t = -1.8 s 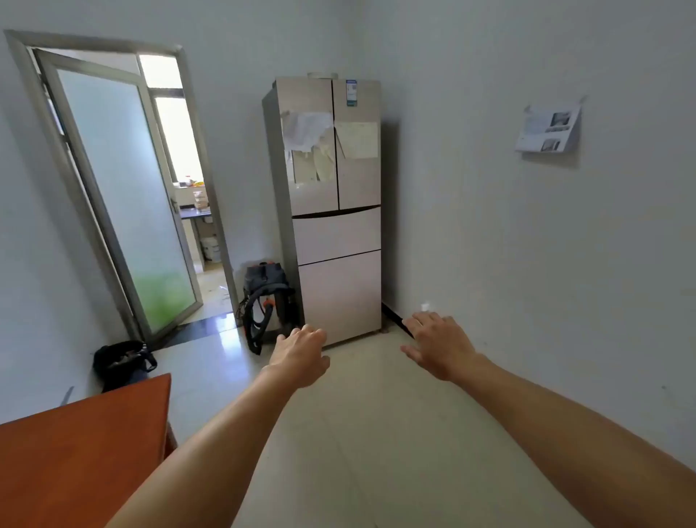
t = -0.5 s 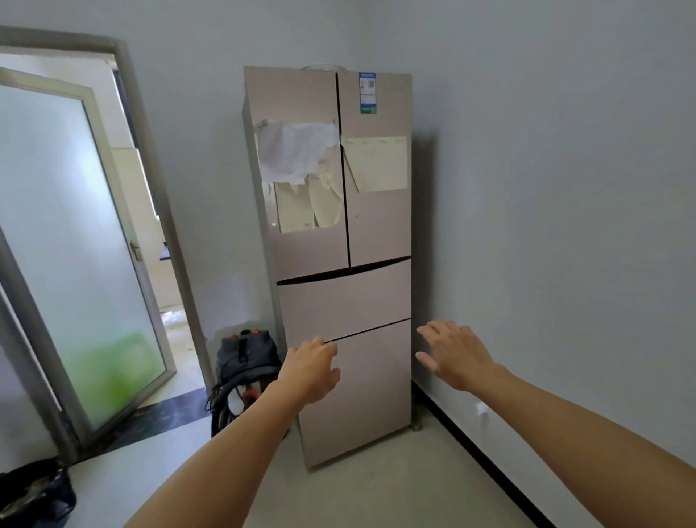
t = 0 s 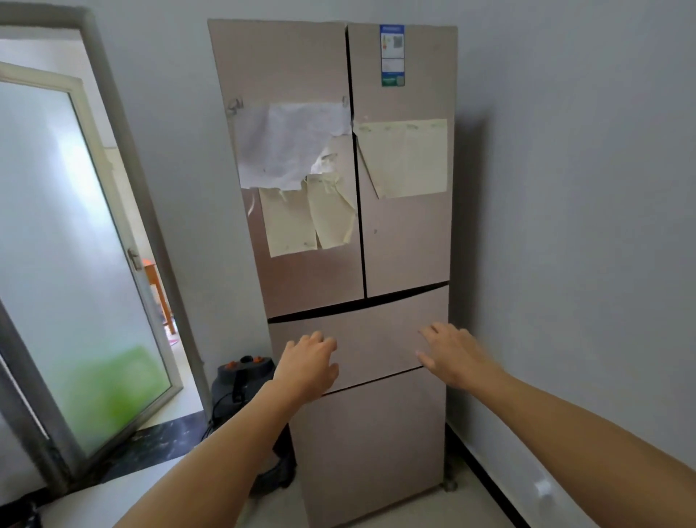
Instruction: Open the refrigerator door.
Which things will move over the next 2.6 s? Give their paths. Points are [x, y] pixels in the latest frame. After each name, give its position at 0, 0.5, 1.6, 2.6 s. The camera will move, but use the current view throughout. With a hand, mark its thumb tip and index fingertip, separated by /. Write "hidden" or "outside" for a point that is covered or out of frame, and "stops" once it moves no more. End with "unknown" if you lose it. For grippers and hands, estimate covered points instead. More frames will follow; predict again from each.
right upper refrigerator door with blue label: [405, 163] [405, 163] [402, 182] [456, 150]
left hand: [339, 359]/[336, 340] [342, 271]/[343, 266] [370, 259]/[374, 241] [395, 219]/[388, 202]
right hand: [416, 350]/[421, 332] [391, 292]/[398, 281] [400, 283]/[387, 294] [424, 288]/[417, 267]

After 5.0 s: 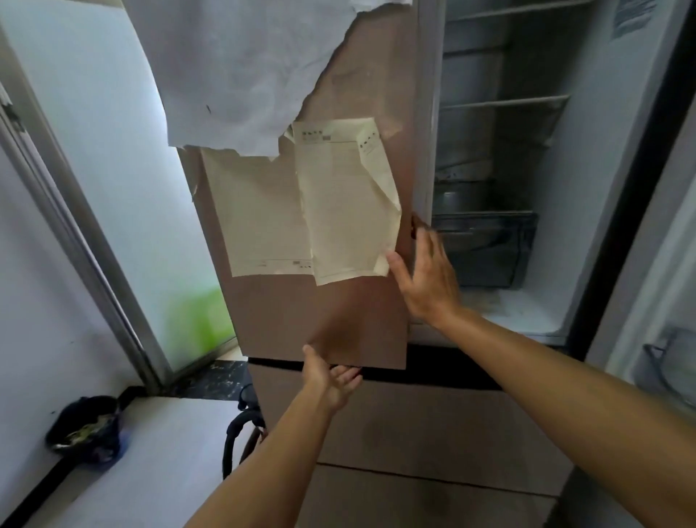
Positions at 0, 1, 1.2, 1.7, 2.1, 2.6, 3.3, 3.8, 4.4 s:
left upper refrigerator door with torn papers: [294, 125] [274, 160] [261, 181] [68, 165] [77, 164] [76, 161] [92, 170] stops
clear refrigerator drawer: [478, 250] [478, 250] [478, 250] [478, 250] [478, 250] [478, 250] [478, 250] [478, 250] [410, 250]
left hand: [310, 345]/[334, 363] [271, 378]/[303, 390] [232, 405]/[265, 426] [37, 454]/[24, 393] [96, 405]/[13, 348] outside [200, 349]/[205, 332] [360, 249]/[363, 226] [349, 258]/[356, 230]
right hand: [386, 246]/[415, 213] [316, 347]/[362, 281] [336, 383]/[367, 323] [315, 359]/[325, 337] [240, 378]/[256, 362] [156, 397]/[176, 375] [322, 348]/[333, 324] [458, 264]/[456, 230] [471, 248]/[458, 222]

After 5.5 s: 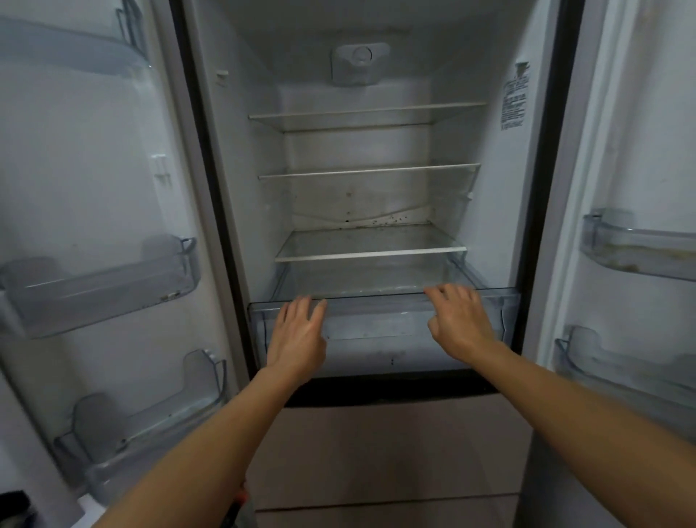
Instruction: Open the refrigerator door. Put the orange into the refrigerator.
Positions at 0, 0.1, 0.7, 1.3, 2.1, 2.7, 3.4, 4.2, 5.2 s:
left hand: [314, 335]/[321, 300] [311, 354]/[314, 330] outside unknown
right hand: [439, 324]/[430, 297] [430, 334]/[420, 308] outside unknown

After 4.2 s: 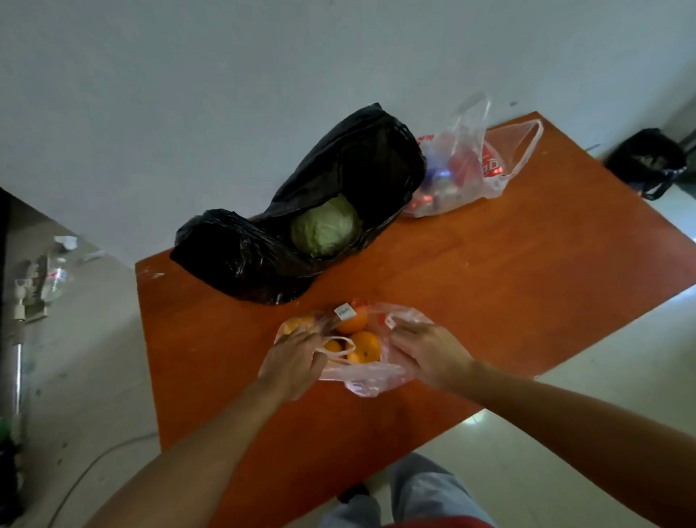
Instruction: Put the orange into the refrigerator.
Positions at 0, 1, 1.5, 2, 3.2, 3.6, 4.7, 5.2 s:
orange: [364, 347] [420, 322] [433, 321] [683, 417] outside hidden hidden hidden
orange: [351, 318] [368, 303] [376, 296] [578, 335] outside outside hidden hidden
small clear plastic fruit bag: [357, 351] [356, 344] [360, 325] stops
left hand: [324, 344]/[326, 337] [357, 325]/[366, 292] [367, 322]/[383, 288] [525, 366]/[590, 346] outside outside unknown
right hand: [386, 343]/[387, 343] [414, 347]/[415, 299] [423, 338]/[430, 295] [659, 442]/[689, 389] outside unknown

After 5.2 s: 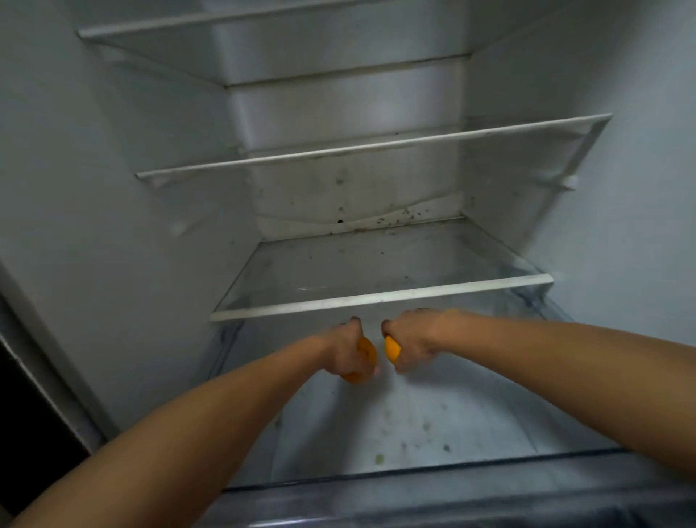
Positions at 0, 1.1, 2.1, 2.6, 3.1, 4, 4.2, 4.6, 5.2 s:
orange: [360, 360] [341, 356] stops
left hand: [379, 372]/[357, 340] [296, 395]/[285, 373] unknown
right hand: [399, 369]/[395, 340] [382, 360]/[373, 324] unknown

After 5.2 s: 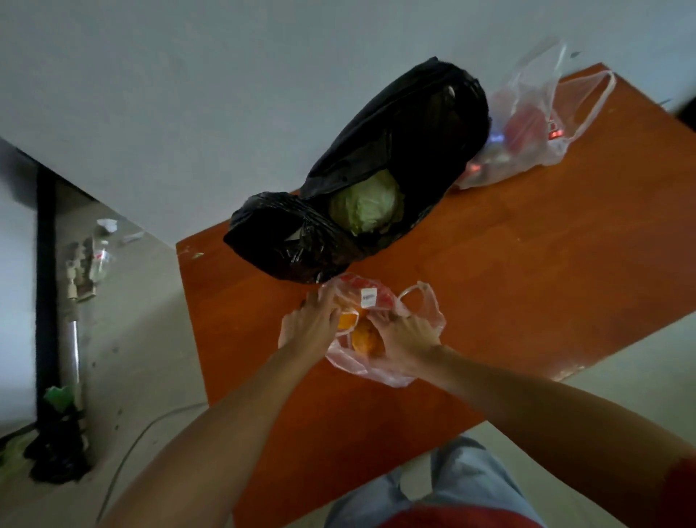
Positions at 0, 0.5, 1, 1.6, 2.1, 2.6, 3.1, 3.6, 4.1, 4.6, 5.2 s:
orange: [344, 319] [351, 313] [358, 326] [359, 310] [477, 323] outside outside hidden hidden hidden hidden
orange: [367, 340] [402, 332] [419, 328] [451, 336] [594, 374] outside hidden hidden hidden hidden hidden
small clear plastic fruit bag: [368, 332] [375, 333] [404, 339] [404, 339] [404, 339] [404, 339] hidden hidden hidden hidden hidden
left hand: [339, 307]/[329, 284] [359, 303]/[338, 292] [329, 336]/[376, 307] [370, 342]/[374, 297] [485, 356]/[505, 304] outside outside unknown
right hand: [362, 356]/[368, 310] [381, 351]/[405, 308] [401, 345]/[418, 300] [443, 356]/[455, 313] [575, 409]/[603, 352] outside unknown

